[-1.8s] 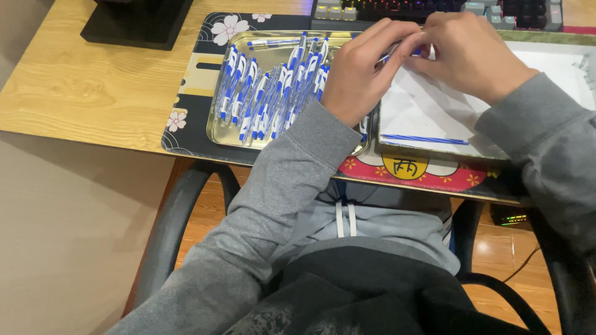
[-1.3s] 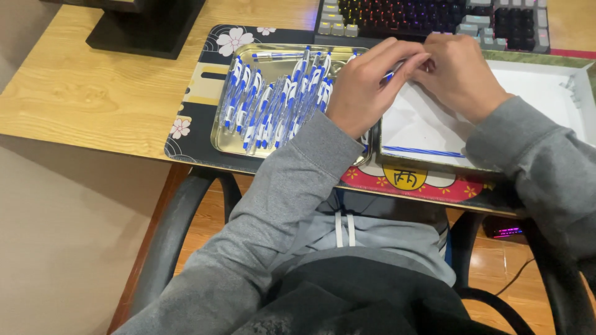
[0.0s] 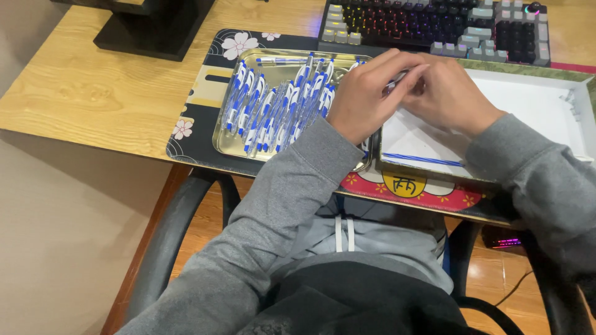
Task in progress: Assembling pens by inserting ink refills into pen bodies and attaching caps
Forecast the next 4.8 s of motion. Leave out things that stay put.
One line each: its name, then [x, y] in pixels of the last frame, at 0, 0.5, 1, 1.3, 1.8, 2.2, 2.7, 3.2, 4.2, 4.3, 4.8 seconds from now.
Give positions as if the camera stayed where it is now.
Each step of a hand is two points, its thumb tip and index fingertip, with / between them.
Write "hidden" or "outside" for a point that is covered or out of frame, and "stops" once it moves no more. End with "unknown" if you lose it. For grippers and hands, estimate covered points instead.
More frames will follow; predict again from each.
clear plastic pen barrel: [399, 79] [395, 81] [396, 80] [398, 81] [400, 82] [402, 82] [403, 83] [405, 77] [387, 77] [390, 80] [391, 82]
left hand: [420, 71]/[426, 68] [418, 71]/[424, 68] [418, 73]/[424, 70] [419, 74]/[424, 71] [421, 74]/[425, 75] [422, 76]/[425, 74] [424, 80]/[426, 78] [421, 86]/[424, 67] [417, 100]/[416, 98] [418, 97]/[420, 91] [421, 79]/[430, 68]
right hand: [405, 92]/[416, 94] [412, 97]/[422, 99] [408, 98]/[424, 101] [408, 102]/[430, 104] [417, 90]/[430, 95] [414, 88]/[417, 89] [418, 84]/[421, 92] [418, 73]/[402, 79] [420, 109]/[416, 117] [423, 100]/[423, 115] [489, 37]/[476, 51]

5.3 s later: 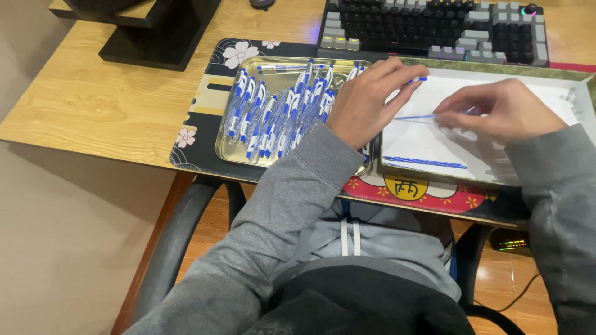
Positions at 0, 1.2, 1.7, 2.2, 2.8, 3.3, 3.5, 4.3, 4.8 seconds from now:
clear plastic pen barrel: [389, 88] [388, 90] [390, 99] [397, 101] [392, 99] [390, 94] [392, 95] [394, 106] [397, 105]
blue ink refill: [433, 116] [437, 170] [431, 173] stops
left hand: [419, 84]/[424, 74] [414, 85]/[422, 73] [417, 95]/[425, 84] [420, 107]/[419, 97] [417, 105]/[411, 108] [416, 109]/[411, 105] [415, 107]/[413, 104] [415, 111]/[414, 106] [418, 111]/[428, 91]
right hand: [443, 118]/[439, 116] [411, 169]/[407, 169] [418, 120]/[411, 128] [426, 101]/[421, 109] [424, 116]/[417, 118] [426, 114]/[422, 116] [483, 88]/[485, 86] [538, 82]/[541, 81] [428, 105]/[430, 108]

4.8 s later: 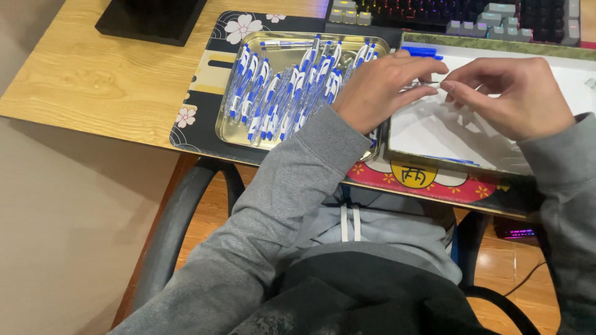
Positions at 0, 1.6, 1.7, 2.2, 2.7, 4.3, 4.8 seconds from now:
clear plastic pen barrel: [410, 86] [431, 73] [439, 83] [538, 108] [535, 128] [550, 151] hidden
left hand: [433, 92]/[445, 71] [433, 81]/[437, 69] [436, 89]/[437, 82] [440, 80]/[436, 83] [438, 80]/[414, 98] [436, 81]/[406, 100] [433, 82]/[408, 99]
right hand: [444, 86]/[446, 90] [458, 72]/[458, 75] [441, 92]/[438, 88] [573, 108]/[557, 110] [562, 157]/[556, 123] [554, 108]/[563, 129] [440, 85]/[451, 104]

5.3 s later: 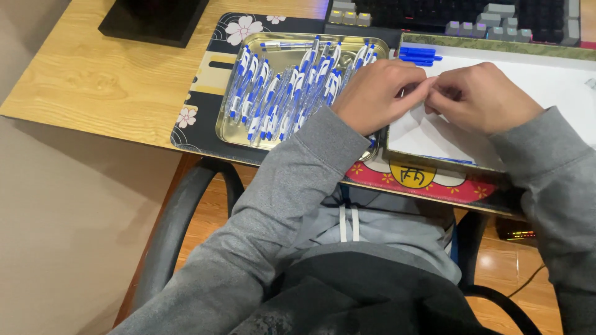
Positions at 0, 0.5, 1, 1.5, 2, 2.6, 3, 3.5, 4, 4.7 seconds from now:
right hand: [433, 94]/[437, 111] [433, 94]/[437, 112] [432, 94]/[440, 110] [432, 95]/[439, 109] [432, 96]/[441, 108] [433, 97]/[440, 108] [432, 98]/[443, 113] [419, 165]/[408, 162] [410, 169]/[408, 161] [410, 168]/[407, 159]

